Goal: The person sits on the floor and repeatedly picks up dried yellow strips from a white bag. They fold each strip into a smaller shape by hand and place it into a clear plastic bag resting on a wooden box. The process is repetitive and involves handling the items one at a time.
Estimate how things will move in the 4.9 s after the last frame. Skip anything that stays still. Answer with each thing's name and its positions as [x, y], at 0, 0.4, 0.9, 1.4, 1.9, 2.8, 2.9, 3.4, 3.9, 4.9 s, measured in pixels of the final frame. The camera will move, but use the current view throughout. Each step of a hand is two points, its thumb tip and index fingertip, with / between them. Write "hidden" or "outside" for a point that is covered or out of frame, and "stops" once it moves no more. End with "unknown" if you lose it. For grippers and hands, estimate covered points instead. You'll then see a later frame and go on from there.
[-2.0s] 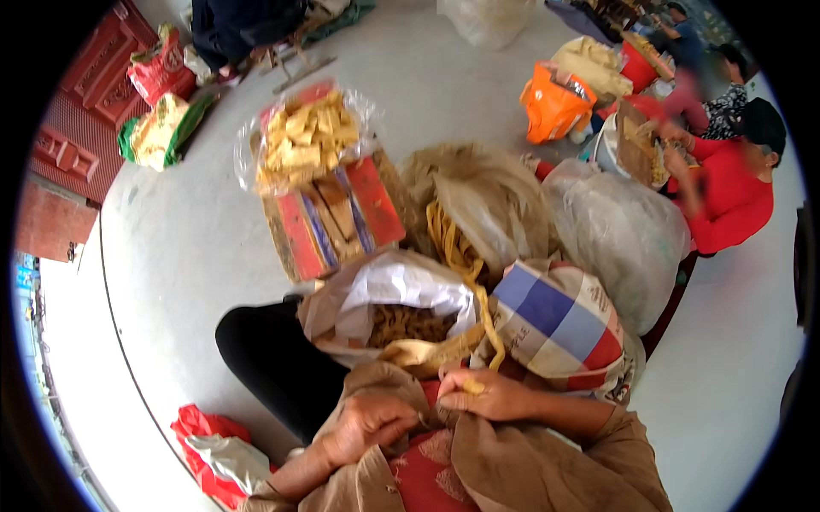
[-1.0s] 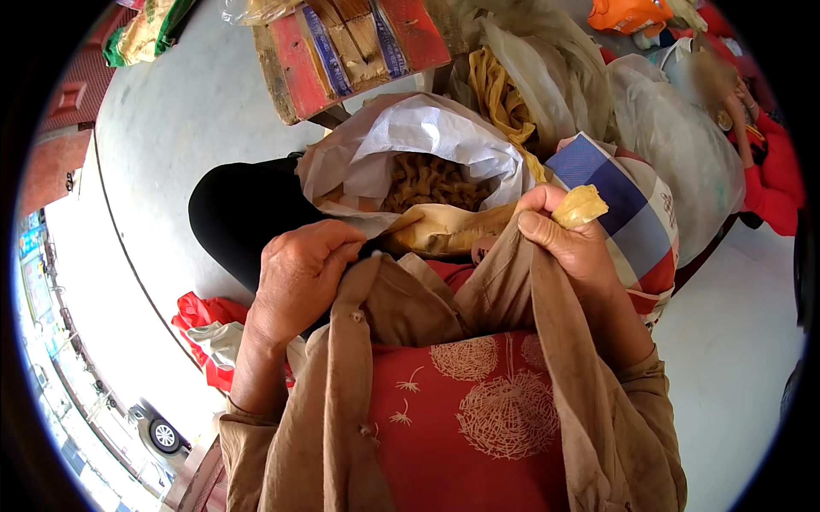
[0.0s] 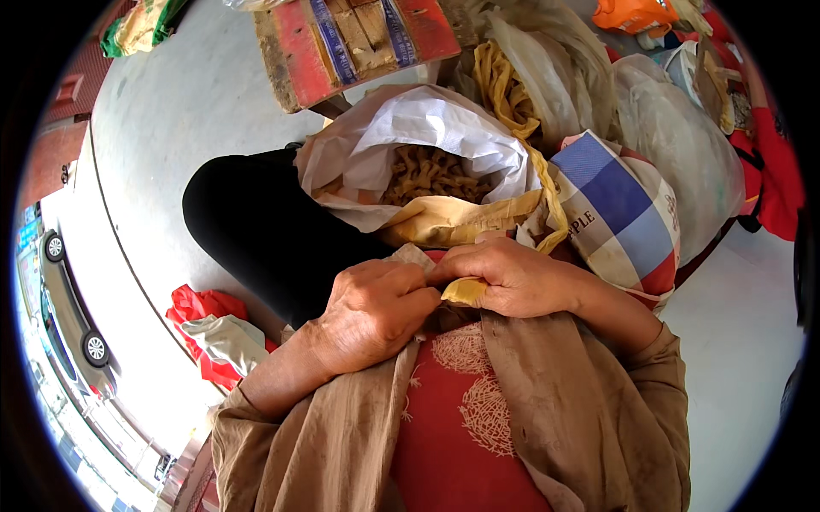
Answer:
long yellow tofu skin strip: [469, 291] [479, 271] [492, 278] [559, 323] [552, 322] [516, 303] [518, 299] [512, 310] [538, 224] [372, 201]
left hand: [421, 307]/[428, 301] [421, 304]/[431, 296] [439, 311]/[451, 301] [395, 343]/[408, 337] [403, 349]/[398, 335] [395, 281]/[398, 276] [342, 247]/[344, 244] [212, 287]/[216, 281] [388, 371]/[408, 341] [220, 253]/[274, 275]
right hand: [451, 297]/[440, 283] [460, 305]/[458, 294] [470, 302]/[476, 290] [526, 347]/[522, 341] [522, 356]/[535, 337] [531, 299]/[518, 291] [533, 287]/[521, 279] [518, 296]/[517, 291] [549, 226]/[554, 223] [478, 114]/[455, 71]

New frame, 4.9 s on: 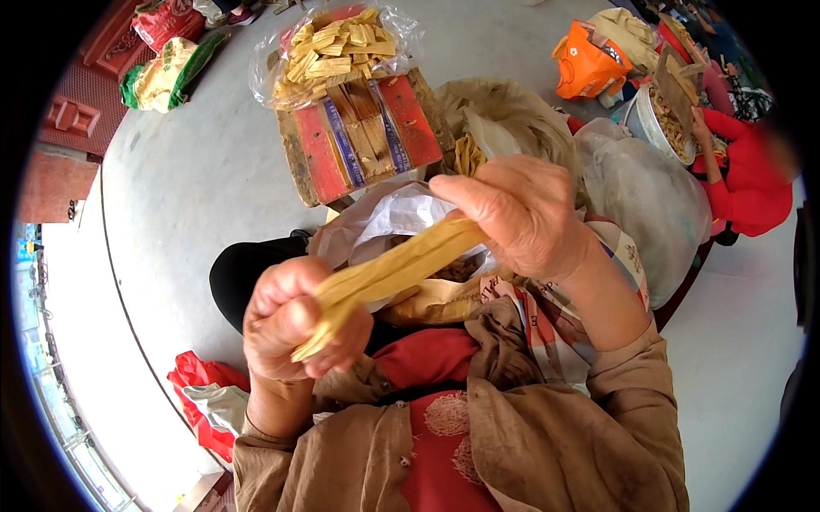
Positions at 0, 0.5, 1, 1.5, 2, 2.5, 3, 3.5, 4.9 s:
long yellow tofu skin strip: [391, 273] [407, 245] [429, 241] [428, 262] [426, 263] [413, 261] [431, 283] [410, 190] [409, 250]
left hand: [295, 297]/[328, 317] [412, 303]/[415, 290] [423, 290]/[436, 278] [398, 252]/[401, 243] [426, 282]/[409, 271] [365, 253]/[372, 262] [408, 309]/[412, 288] [369, 210]/[374, 192] [409, 304]/[411, 287]
right hand: [457, 212]/[440, 186] [431, 260]/[415, 294] [446, 253]/[444, 256] [444, 271]/[437, 263] [441, 260]/[415, 239] [451, 271]/[442, 248] [452, 294]/[458, 286] [452, 180]/[459, 172] [427, 281]/[421, 284]

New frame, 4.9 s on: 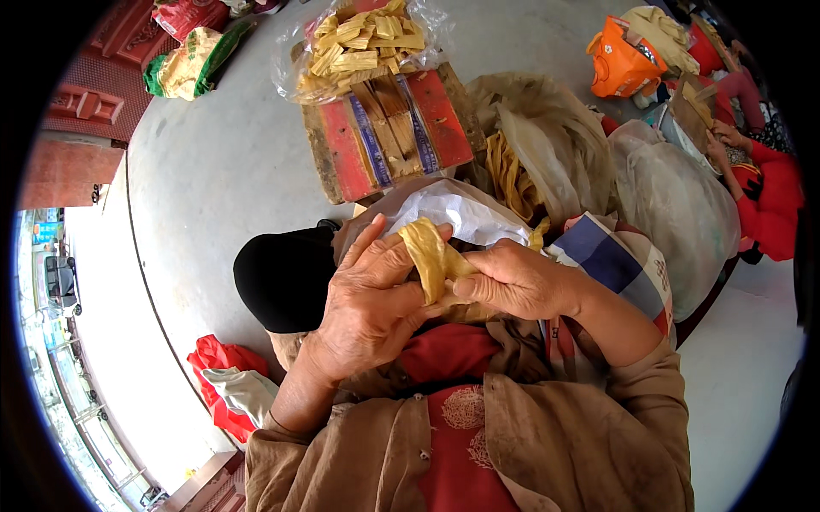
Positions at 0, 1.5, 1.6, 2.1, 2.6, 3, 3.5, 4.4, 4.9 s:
long yellow tofu skin strip: [433, 256] [428, 274] [442, 274] [459, 293] [433, 204] [442, 121] [442, 240] [441, 245] [450, 230]
left hand: [430, 310]/[432, 293] [375, 267]/[372, 280] [310, 251]/[314, 267] [453, 297]/[460, 257] [398, 226]/[398, 206] [352, 154]/[348, 145] [407, 242]/[423, 272] [442, 289]/[449, 274] [430, 279]/[440, 266]
right hand: [449, 290]/[443, 290] [474, 266]/[451, 230] [487, 268]/[467, 236] [477, 293]/[471, 280] [474, 192]/[480, 186] [470, 132]/[476, 127] [460, 221]/[456, 207] [445, 261]/[437, 277] [453, 253]/[450, 255]

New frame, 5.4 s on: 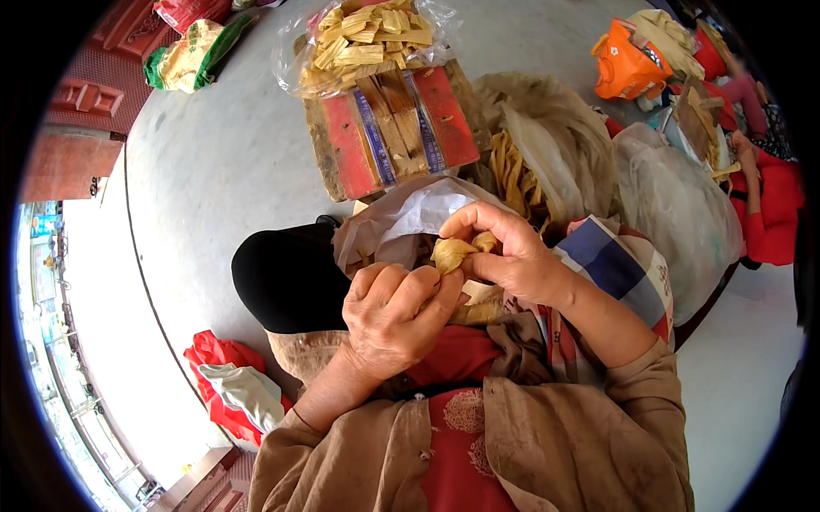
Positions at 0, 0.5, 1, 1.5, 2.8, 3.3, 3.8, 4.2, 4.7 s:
long yellow tofu skin strip: [455, 252] [445, 268] [463, 294] [435, 207] [384, 268] [441, 261] [448, 253] [449, 262] [439, 269]
left hand: [438, 281]/[442, 267] [412, 266]/[411, 275] [446, 295]/[449, 258] [393, 223]/[393, 209] [388, 417]/[408, 364] [436, 308]/[439, 299] [426, 281]/[426, 267] [441, 284]/[438, 286] [375, 256]/[390, 262]
right hand: [456, 263]/[441, 234] [472, 271]/[454, 230] [474, 295]/[493, 291] [480, 202]/[489, 196] [458, 355]/[427, 348] [452, 267]/[444, 283] [452, 261]/[443, 235] [439, 270]/[418, 228] [483, 281]/[488, 270]

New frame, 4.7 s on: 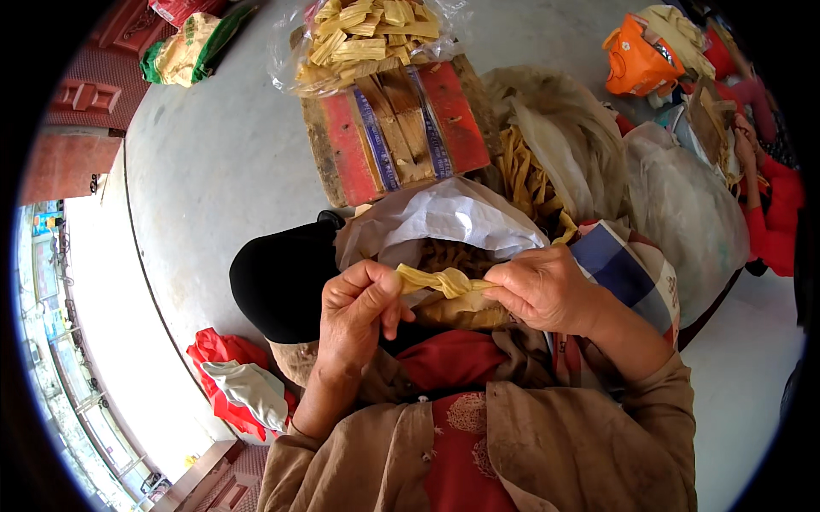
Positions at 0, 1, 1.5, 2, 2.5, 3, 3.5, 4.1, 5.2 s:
long yellow tofu skin strip: [446, 282] [406, 121] [371, 227] [313, 486] [442, 284] [453, 293] [462, 272] [441, 306] [416, 133]
left hand: [379, 269]/[394, 274] [372, 146]/[369, 135] [435, 247]/[443, 254] [175, 495]/[211, 508] [431, 335]/[436, 323] [417, 278]/[421, 269] [454, 290]/[438, 282] [389, 294]/[388, 304] [373, 159]/[373, 141]
right hand: [490, 294]/[495, 283] [453, 121]/[458, 117] [469, 232]/[451, 222] [416, 435]/[378, 392] [450, 309]/[447, 316] [471, 292]/[456, 279] [457, 285]/[429, 240] [491, 313]/[501, 302] [466, 131]/[476, 127]

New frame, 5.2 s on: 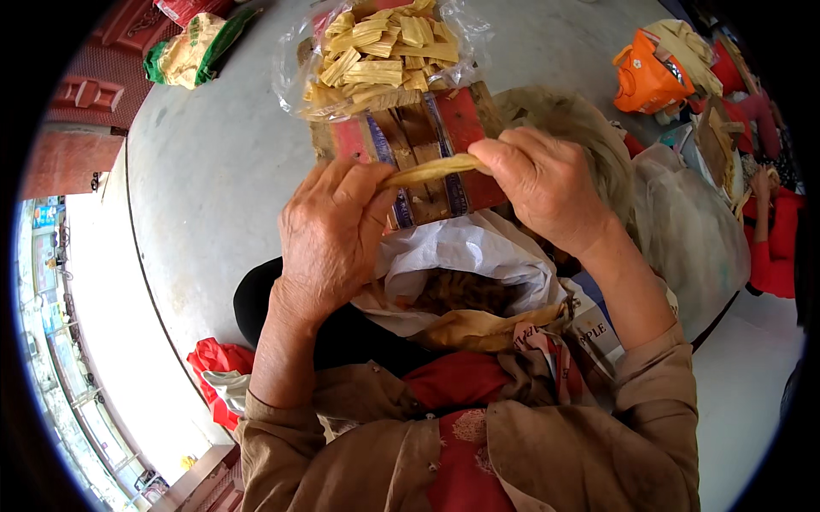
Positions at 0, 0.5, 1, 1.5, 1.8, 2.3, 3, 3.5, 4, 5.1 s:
long yellow tofu skin strip: [433, 169] [514, 176] [453, 324] [459, 317] [487, 304] [470, 303] [478, 311] [474, 364] [422, 141] [473, 307]
left hand: [388, 195]/[388, 175] [379, 247]/[375, 228] [433, 324]/[447, 345] [448, 367]/[460, 350] [456, 345]/[469, 338] [457, 337]/[446, 325] [380, 299]/[383, 297] [436, 368]/[437, 356] [376, 163]/[376, 153] [453, 355]/[466, 341]
right hand: [485, 168]/[495, 165] [536, 191]/[541, 190] [486, 290]/[475, 283] [468, 345]/[468, 356] [480, 330]/[456, 328] [464, 317]/[454, 290] [505, 323]/[511, 312] [509, 360]/[517, 355] [470, 144]/[485, 143] [478, 336]/[463, 333]

